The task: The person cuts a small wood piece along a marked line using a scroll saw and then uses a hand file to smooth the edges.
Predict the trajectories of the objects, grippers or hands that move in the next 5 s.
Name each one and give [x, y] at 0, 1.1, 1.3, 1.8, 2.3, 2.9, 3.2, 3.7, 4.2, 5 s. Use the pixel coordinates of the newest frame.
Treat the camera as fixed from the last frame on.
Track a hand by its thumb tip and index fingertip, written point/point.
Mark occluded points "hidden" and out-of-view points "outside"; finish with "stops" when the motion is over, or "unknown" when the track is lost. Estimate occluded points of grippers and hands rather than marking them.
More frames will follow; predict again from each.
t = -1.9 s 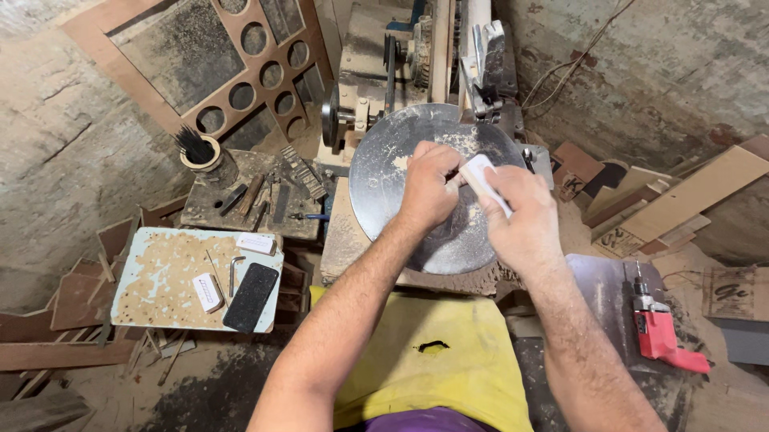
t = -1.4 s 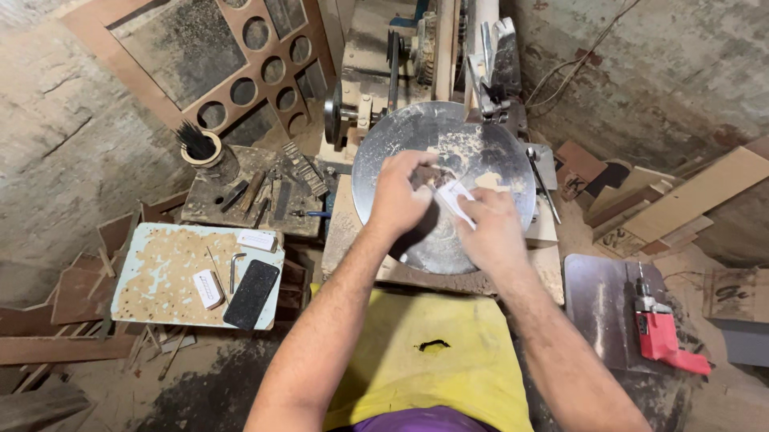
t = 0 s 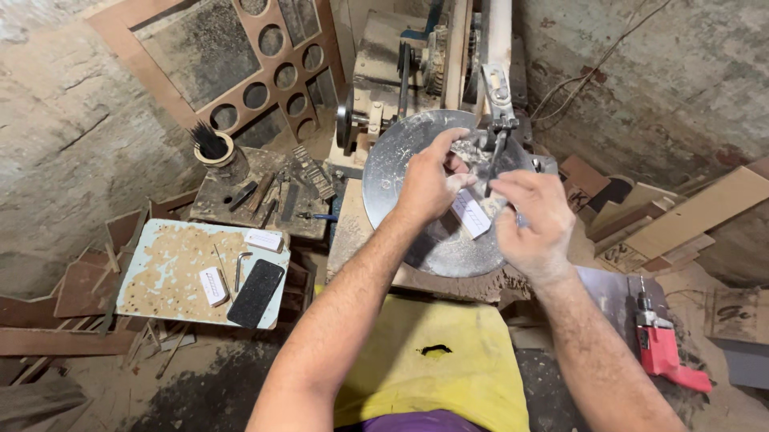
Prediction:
small wood piece with white paper pattern: [470, 212] [463, 220] [461, 213] [451, 201] [442, 201] stops
left hand: [471, 179]/[465, 137] [471, 170]/[470, 161] [456, 189]/[441, 161] [471, 225]/[432, 199] [444, 222]/[431, 191] stops
right hand: [509, 202]/[502, 182] [465, 178]/[520, 144] [481, 151]/[499, 140] [465, 27]/[507, 5] [561, 153]/[567, 153] [538, 237]/[556, 221] [514, 190]/[521, 173] [455, 213]/[460, 182] [453, 213]/[457, 179] [452, 212]/[449, 181]

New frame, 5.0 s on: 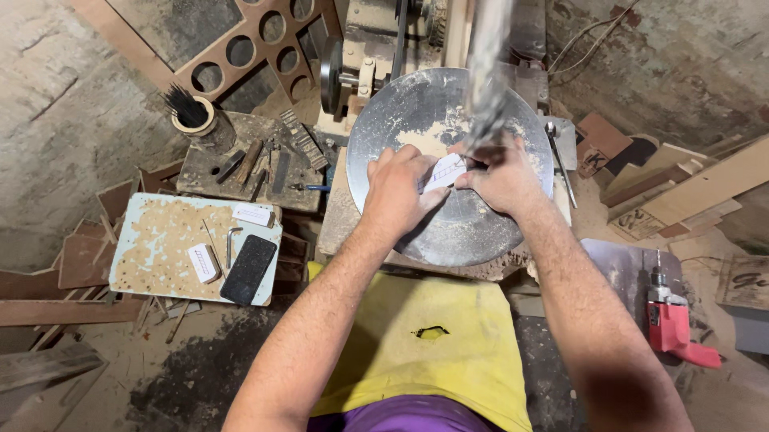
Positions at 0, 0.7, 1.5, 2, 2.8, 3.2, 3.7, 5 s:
small wood piece with white paper pattern: [442, 174] [446, 172] [447, 178] [456, 186] stops
left hand: [443, 196]/[436, 168] [445, 194]/[437, 165] [449, 201]/[433, 182] [466, 217]/[445, 187] [472, 220]/[447, 187] [468, 219]/[447, 183] [470, 217]/[447, 185] [475, 217]/[448, 191]
right hand: [456, 188]/[453, 152] [460, 185]/[468, 148] [462, 181]/[471, 156] [469, 170]/[471, 163] [470, 171]/[473, 162] stops

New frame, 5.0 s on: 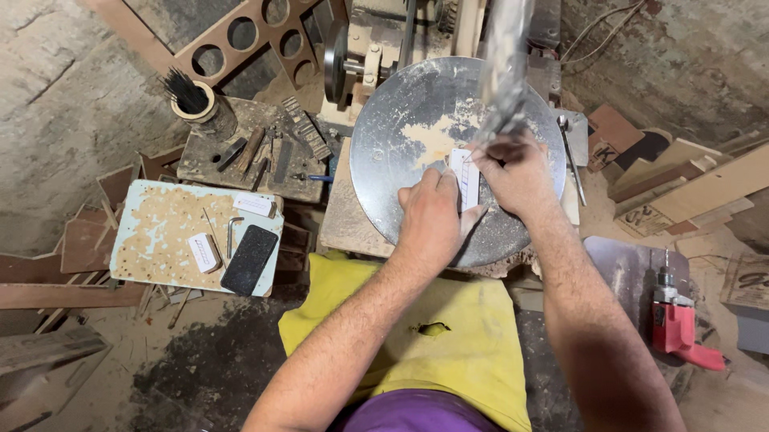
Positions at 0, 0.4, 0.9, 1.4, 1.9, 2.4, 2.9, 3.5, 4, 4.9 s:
small wood piece with white paper pattern: [465, 178] [464, 176] [464, 174] [464, 171] [464, 169] [462, 167] [463, 165] stops
left hand: [481, 213]/[453, 185] [481, 212]/[452, 186] [480, 208]/[454, 184] [481, 207]/[453, 180] [479, 205]/[454, 181] [480, 203]/[454, 180] [481, 201]/[452, 180] [484, 196]/[453, 174] [481, 192]/[453, 167] [477, 195]/[452, 160]
right hand: [477, 160]/[481, 147] [477, 159]/[481, 150] [478, 157]/[484, 140] [483, 161]/[488, 151] [477, 155]/[476, 143] [488, 162]/[494, 151] [481, 155]/[480, 139] [484, 153]/[485, 140] [475, 141]/[483, 119] [469, 166]/[458, 129]

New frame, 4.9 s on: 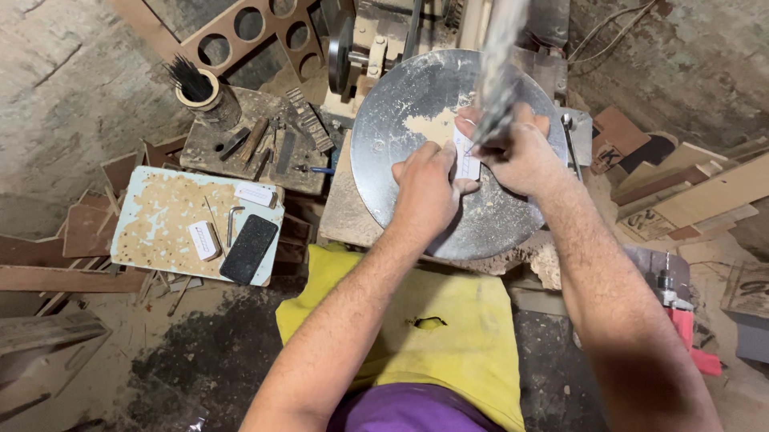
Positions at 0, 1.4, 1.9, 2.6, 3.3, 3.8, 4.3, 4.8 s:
left hand: [479, 187]/[455, 152] [476, 180]/[455, 146] [479, 179]/[456, 155] [478, 178]/[456, 153] [452, 165]/[451, 163] [449, 168]/[453, 161] [451, 162]/[455, 159] [447, 162]/[463, 152]
right hand: [472, 159]/[462, 122] [481, 146]/[456, 117] [496, 156]/[473, 125] [484, 155]/[467, 117] [482, 156]/[462, 120] [495, 166]/[478, 154] [490, 156]/[480, 151] [488, 163]/[488, 153]

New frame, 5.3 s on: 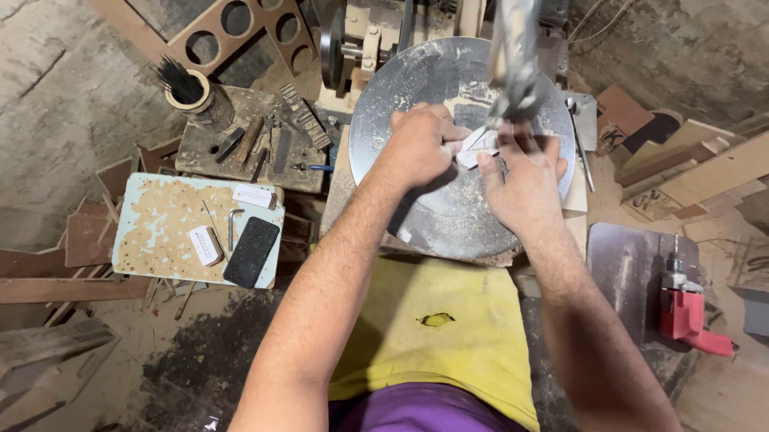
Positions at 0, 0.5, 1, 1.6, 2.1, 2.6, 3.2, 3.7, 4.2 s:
small wood piece with white paper pattern: [478, 146] [472, 147] [467, 148] [472, 144] [470, 145] [468, 145] [463, 135] stops
left hand: [453, 152]/[462, 143] [479, 187]/[467, 144] [477, 177]/[468, 139] [478, 175]/[469, 137] [479, 176]/[469, 137] [482, 177]/[466, 139] [475, 163]/[450, 145] [477, 167]/[445, 160] [473, 171]/[445, 167]
right hand: [483, 161]/[497, 140] [480, 161]/[495, 140] [481, 159]/[499, 133] [482, 157]/[500, 137] [480, 157]/[495, 138] [480, 158]/[497, 130] [473, 153]/[490, 131] [464, 144]/[453, 115] [471, 158]/[481, 124]

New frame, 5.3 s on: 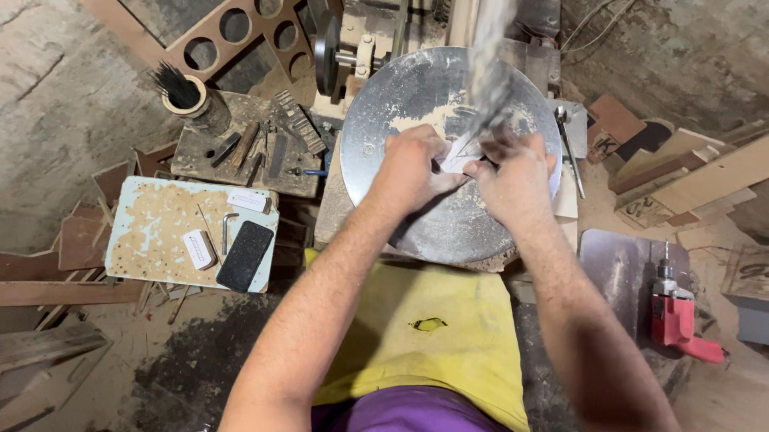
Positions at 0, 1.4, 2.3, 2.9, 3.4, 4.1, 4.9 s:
right hand: [468, 171]/[479, 151] [471, 169]/[489, 143] [469, 170]/[474, 142] [465, 167]/[483, 133] [465, 171]/[464, 140] [466, 175]/[477, 148] [460, 177]/[482, 159]

